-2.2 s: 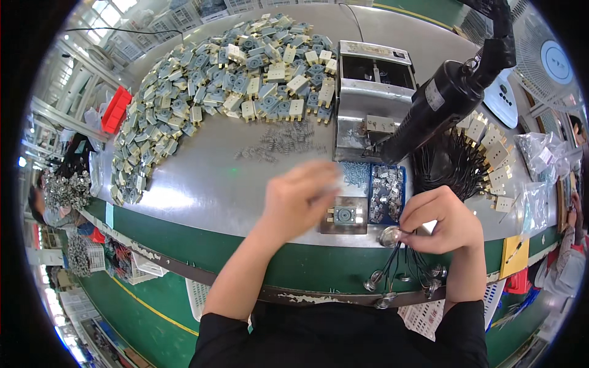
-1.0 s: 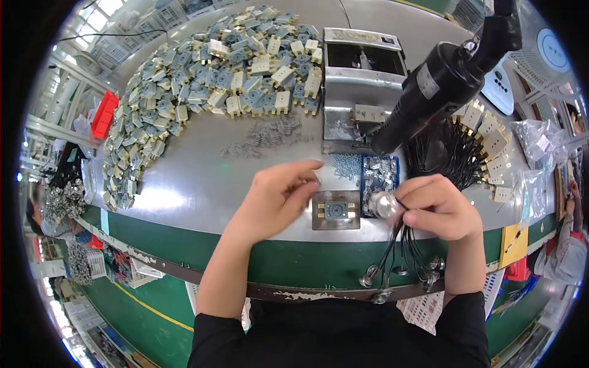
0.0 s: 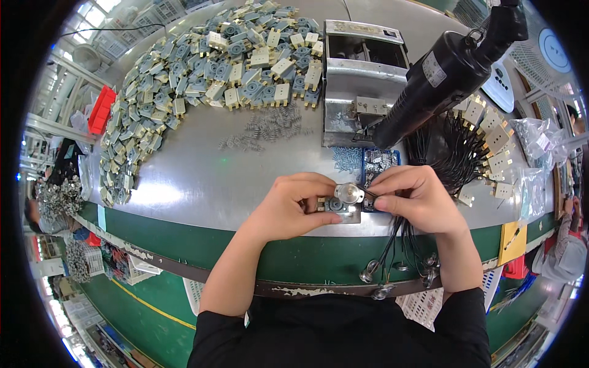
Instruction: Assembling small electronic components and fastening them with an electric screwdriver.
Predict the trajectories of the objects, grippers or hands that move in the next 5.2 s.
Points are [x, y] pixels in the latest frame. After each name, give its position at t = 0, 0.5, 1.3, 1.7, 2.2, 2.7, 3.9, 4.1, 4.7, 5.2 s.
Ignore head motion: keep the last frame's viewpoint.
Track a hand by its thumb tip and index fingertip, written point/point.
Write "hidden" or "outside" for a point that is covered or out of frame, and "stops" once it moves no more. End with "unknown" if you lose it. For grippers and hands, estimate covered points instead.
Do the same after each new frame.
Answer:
black electric screwdriver: [433, 87] [433, 87] [433, 87] [433, 87] [433, 87] [433, 87] [433, 87] [433, 87] [432, 89] [445, 51]
round metal cap with black wire: [349, 193] [339, 200] stops
right hand: [375, 208]/[368, 193] [364, 204]/[360, 196] [366, 207]/[356, 199] [368, 197]/[359, 193] [363, 194]/[352, 187] [362, 189]/[356, 187] [355, 197]/[353, 194] [356, 198]/[353, 192] [454, 99]/[423, 45] [505, 55]/[417, 14]

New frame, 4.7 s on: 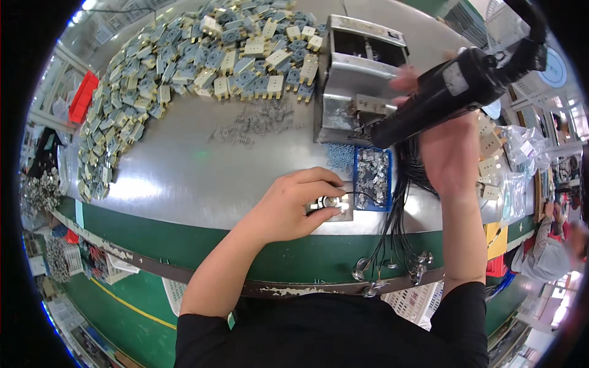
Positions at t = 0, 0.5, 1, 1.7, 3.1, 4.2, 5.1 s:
black electric screwdriver: [440, 96] [459, 63] [449, 61] [448, 114] [419, 196] [452, 68] [438, 111]
right hand: [465, 109]/[431, 52] [516, 76]/[432, 22] [502, 74]/[425, 26] [524, 143]/[403, 61] [389, 236]/[388, 164] [509, 86]/[435, 26] [482, 134]/[422, 66]

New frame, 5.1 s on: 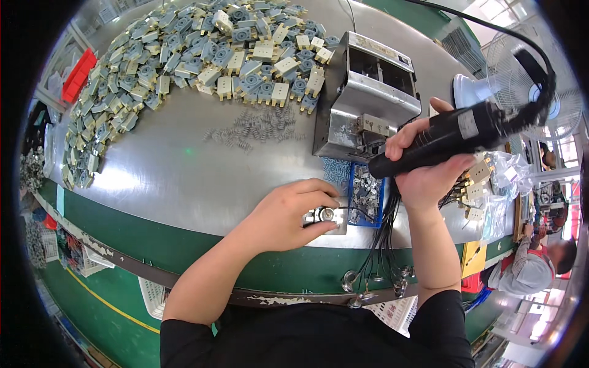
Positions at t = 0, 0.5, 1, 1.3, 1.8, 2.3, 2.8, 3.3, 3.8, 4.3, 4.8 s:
black electric screwdriver: [439, 139] [428, 140] [429, 145] [434, 148] [448, 164] [430, 178] [404, 175] [416, 179] [427, 173] [411, 171] [413, 187]
grey and cream switch block: [323, 216] [323, 216] [323, 216] [323, 216] [315, 202] hidden hidden hidden [317, 218] stops
round metal cap with black wire: [327, 214] [327, 214] [328, 214] [328, 215] [324, 201] hidden hidden hidden [324, 214] stops
left hand: [330, 227]/[334, 207] [330, 227]/[334, 207] [331, 227]/[335, 206] [331, 228]/[335, 207] [330, 212]/[333, 195] [313, 216]/[317, 206] [308, 217]/[312, 208] [320, 234]/[319, 215] [335, 227]/[331, 209] stops
right hand: [479, 165]/[427, 94] [461, 167]/[415, 98] [463, 173]/[417, 100] [471, 178]/[423, 102] [521, 207]/[444, 85] [487, 231]/[399, 116] [449, 242]/[369, 127] [475, 244]/[370, 131] [486, 227]/[377, 109] [471, 222]/[362, 105] [465, 255]/[361, 144]

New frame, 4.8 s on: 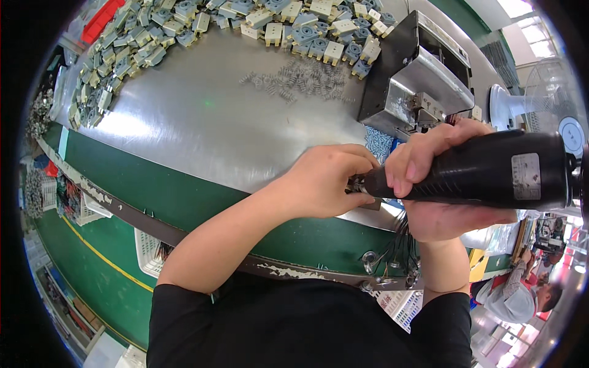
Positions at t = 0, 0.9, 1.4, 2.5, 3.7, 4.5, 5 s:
black electric screwdriver: [474, 171] [494, 157] [497, 123] stops
grey and cream switch block: [355, 185] [362, 188] [358, 208] [505, 219] stops
round metal cap with black wire: [358, 183] [366, 186] [362, 207] hidden hidden hidden hidden
round metal cap with black wire: [370, 262] [370, 262] [370, 262] [369, 266] [389, 237] [362, 214] [369, 199]
left hand: [370, 204]/[369, 182] [369, 201]/[375, 180] [363, 215]/[367, 200] [371, 278]/[397, 257] [400, 265]/[426, 223] [370, 207]/[350, 228] [379, 210]/[382, 203]
right hand: [518, 245]/[440, 114] [554, 235]/[499, 71] [415, 197]/[428, 156] [500, 220]/[511, 225] [398, 211]/[406, 207] [386, 228]/[384, 218] [396, 217]/[399, 207]

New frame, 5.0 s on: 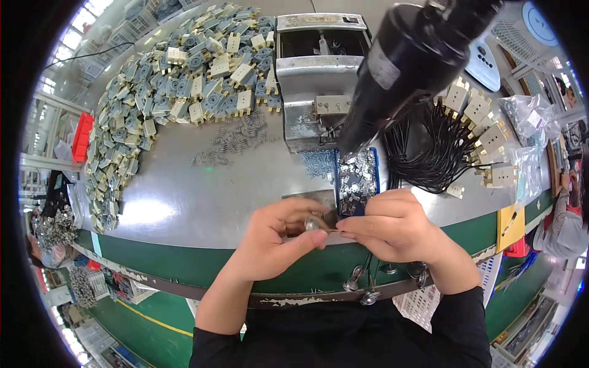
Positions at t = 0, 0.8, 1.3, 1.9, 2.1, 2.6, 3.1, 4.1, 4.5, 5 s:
round metal cap with black wire: [315, 225] [354, 242] [356, 248] [327, 205] [326, 205] [342, 202] [378, 195] [394, 201] [397, 202] [369, 204]
grey and cream switch block: hidden hidden hidden hidden hidden hidden hidden [279, 216] [301, 216] [311, 215]
left hand: [321, 235]/[328, 225] [346, 247]/[354, 222] [360, 258]/[357, 245] [329, 206]/[332, 197] [329, 210]/[330, 198] [279, 200]/[281, 179] [217, 113]/[206, 95] [281, 221]/[270, 196] [301, 215]/[309, 198] [313, 224]/[311, 208]
right hand: [349, 233]/[341, 225] [360, 255]/[376, 238] [355, 245]/[361, 228] [356, 224]/[335, 195] [354, 217]/[333, 194] [365, 234]/[353, 197] [379, 203]/[375, 196] [376, 197]/[384, 194] [378, 198]/[387, 197] [378, 213]/[381, 206]

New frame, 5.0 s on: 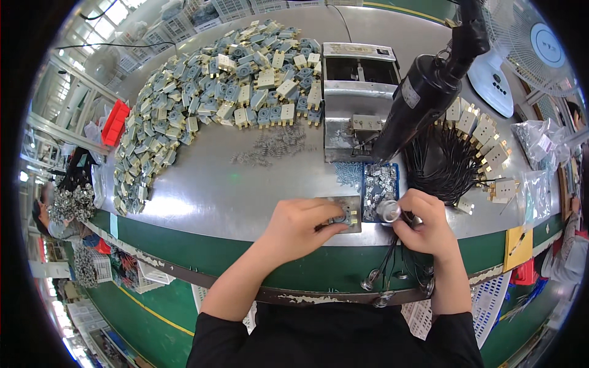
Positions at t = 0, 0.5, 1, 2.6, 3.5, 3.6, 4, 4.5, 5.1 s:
round metal cap with black wire: [389, 211] [401, 216] [398, 216] [353, 179] [372, 192] [369, 195] [353, 199] [344, 215] [342, 215]
left hand: [339, 226]/[339, 211] [322, 174]/[318, 161] [315, 156]/[314, 152] [300, 189]/[304, 184] [340, 222]/[342, 209] [341, 223]/[344, 210] [344, 228]/[344, 207] [345, 226]/[344, 204] [343, 228]/[347, 208]
right hand: [397, 220]/[400, 213] [402, 231]/[400, 223] [406, 235]/[404, 228] [351, 196]/[358, 197] [389, 208]/[382, 200] [386, 207]/[379, 200] [373, 208]/[369, 199] [362, 216]/[359, 213] [364, 216]/[359, 210]

